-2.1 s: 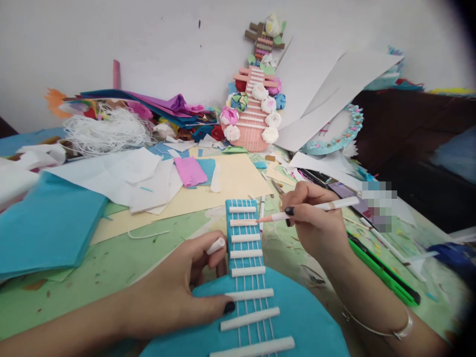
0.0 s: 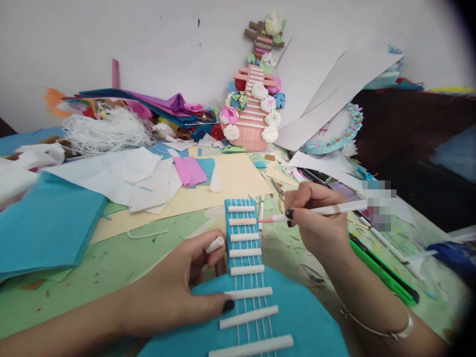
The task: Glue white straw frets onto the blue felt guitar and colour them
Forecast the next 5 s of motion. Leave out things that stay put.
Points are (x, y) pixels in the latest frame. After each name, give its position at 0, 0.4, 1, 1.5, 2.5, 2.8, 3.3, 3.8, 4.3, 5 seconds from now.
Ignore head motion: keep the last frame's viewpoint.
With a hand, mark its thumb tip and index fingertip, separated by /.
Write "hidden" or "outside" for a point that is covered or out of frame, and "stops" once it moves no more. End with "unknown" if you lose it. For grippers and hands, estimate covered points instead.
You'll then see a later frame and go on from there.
white marker with peach tip: (312, 212) (297, 210) (295, 222) (301, 224) (309, 218) (311, 217) (318, 213) (311, 217) (307, 221) (304, 223)
right hand: (289, 211)/(300, 217) (273, 210)/(266, 204) (259, 222)/(271, 226) (266, 221)/(278, 226) (277, 215)/(292, 221) (281, 216)/(295, 222) (284, 212)/(297, 219) (281, 214)/(295, 221) (275, 219)/(290, 224) (269, 221)/(285, 226)

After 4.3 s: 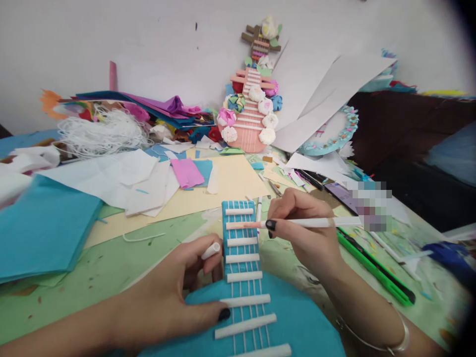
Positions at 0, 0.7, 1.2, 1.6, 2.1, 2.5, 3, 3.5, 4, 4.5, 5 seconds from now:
white marker with peach tip: (303, 223) (299, 225) (293, 227) (291, 227) (285, 229) (285, 231) (288, 230) (288, 230) (296, 226) (295, 226) (302, 227)
right hand: (271, 221)/(286, 227) (265, 223)/(281, 229) (258, 224)/(272, 229) (257, 225)/(270, 229) (253, 227)/(264, 230) (252, 231)/(263, 234) (255, 228)/(270, 233) (255, 229)/(269, 234) (261, 225)/(277, 230) (260, 227)/(276, 232) (264, 227)/(280, 231)

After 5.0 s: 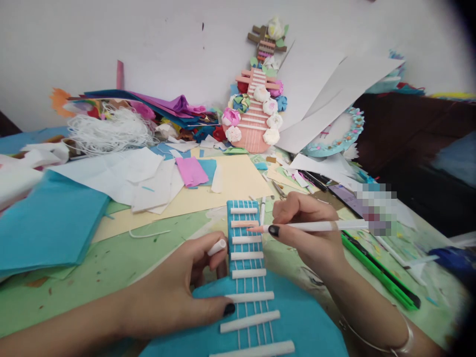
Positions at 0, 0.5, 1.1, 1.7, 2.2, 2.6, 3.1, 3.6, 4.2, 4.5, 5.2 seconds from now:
blue felt guitar with white frets: (250, 320) (244, 300) (246, 315) (246, 318) (247, 319) (247, 320) (248, 328) (256, 356) (254, 349) stops
white marker with peach tip: (308, 227) (311, 231) (293, 232) (293, 234) (297, 231) (296, 229) (294, 225) (272, 203) (258, 216) stops
small white marker cap: (217, 247) (214, 232) (216, 240) (217, 242) (218, 243) (218, 243) (220, 247) (228, 260) stops
left hand: (236, 302)/(208, 276) (226, 287)/(209, 250) (227, 297)/(212, 259) (228, 300)/(215, 260) (228, 302)/(223, 262) (227, 304)/(221, 264) (228, 309)/(216, 267) (234, 331)/(223, 283) (232, 326)/(228, 286) (228, 323)/(224, 287) (231, 321)/(229, 286)
right hand: (270, 226)/(286, 231) (265, 225)/(264, 225) (256, 232)/(262, 239) (257, 234)/(263, 240) (260, 233)/(270, 239) (259, 234)/(269, 237) (263, 232)/(273, 235) (253, 229)/(253, 227) (249, 246)/(247, 245) (252, 246)/(252, 245) (255, 246)/(258, 246)

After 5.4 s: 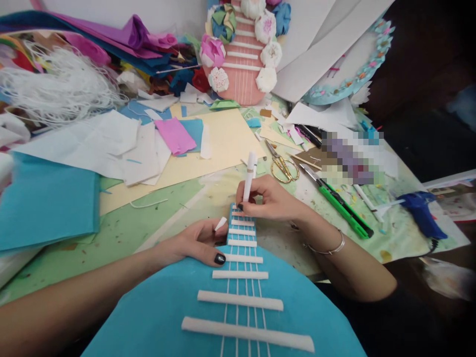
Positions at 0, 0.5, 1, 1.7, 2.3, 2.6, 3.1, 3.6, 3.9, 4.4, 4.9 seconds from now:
blue felt guitar with white frets: (240, 275) (240, 277) (241, 275) (241, 275) (240, 276) (240, 276) (240, 276) (217, 235) (221, 236) (225, 257) (225, 259)
white marker with peach tip: (248, 181) (250, 182) (251, 178) (250, 179) (251, 179) (250, 181) (250, 184) (299, 153) (296, 175) (298, 241) (292, 243)
small white marker cap: (220, 224) (221, 223) (221, 222) (221, 222) (221, 222) (221, 222) (221, 223) (181, 175) (177, 177) (174, 197) (172, 199)
left hand: (224, 264)/(222, 240) (225, 262)/(217, 239) (226, 260)/(215, 237) (225, 261)/(215, 237) (225, 262)/(215, 237) (224, 262)/(214, 238) (225, 262)/(214, 237) (198, 208)/(175, 191) (199, 216)/(174, 202) (200, 240)/(172, 224) (201, 243)/(170, 228)
right hand: (244, 208)/(244, 209) (246, 209)/(248, 211) (246, 207)/(249, 210) (246, 206)/(247, 208) (247, 208)/(252, 208) (247, 208)/(249, 210) (248, 211)/(250, 213) (272, 157)/(268, 150) (281, 170)/(270, 158) (287, 225)/(268, 228) (280, 226)/(258, 222)

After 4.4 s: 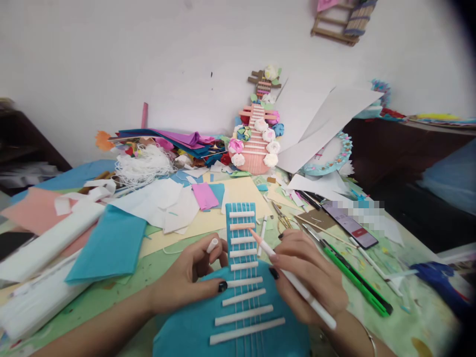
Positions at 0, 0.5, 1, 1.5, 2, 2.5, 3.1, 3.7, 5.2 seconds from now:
blue felt guitar with white frets: (243, 297) (244, 298) (244, 299) (243, 300) (242, 301) (242, 301) (242, 300) (243, 300) (245, 320)
white marker with peach tip: (290, 277) (288, 279) (287, 284) (268, 288) (267, 284) (268, 289) (271, 286) (271, 290) (332, 231)
small white marker cap: (213, 245) (212, 246) (212, 248) (212, 248) (212, 248) (212, 248) (213, 248) (212, 248) (210, 256)
left hand: (228, 279)/(207, 266) (229, 280)/(207, 268) (229, 282)/(206, 270) (228, 283)/(207, 271) (229, 283)/(208, 271) (229, 282)/(207, 270) (228, 283)/(207, 271) (229, 283)/(208, 271) (226, 301)/(202, 279)
right hand: (285, 270)/(272, 264) (281, 271)/(267, 261) (279, 274)/(267, 261) (265, 278)/(250, 267) (262, 277)/(249, 264) (265, 277)/(250, 265) (265, 277)/(252, 266) (264, 279)/(251, 268) (310, 234)/(302, 230)

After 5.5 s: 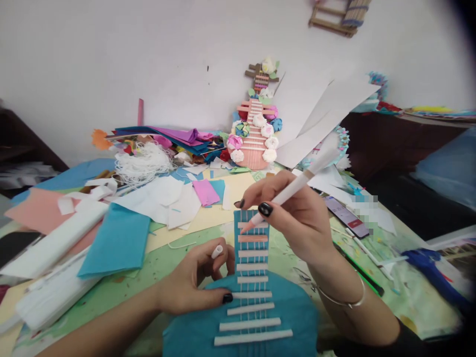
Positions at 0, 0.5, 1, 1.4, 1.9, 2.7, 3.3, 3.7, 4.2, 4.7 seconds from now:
white marker with peach tip: (286, 194) (279, 198) (278, 202) (281, 202) (285, 202) (285, 203) (301, 197) (289, 204) stops
right hand: (262, 201)/(265, 204) (252, 215)/(255, 220) (250, 216)/(256, 223) (253, 217)/(260, 223) (258, 216)/(265, 222) (261, 218)/(267, 225) (269, 213)/(275, 223) (260, 218)/(267, 227) (261, 218)/(270, 229) (260, 220)/(271, 229)

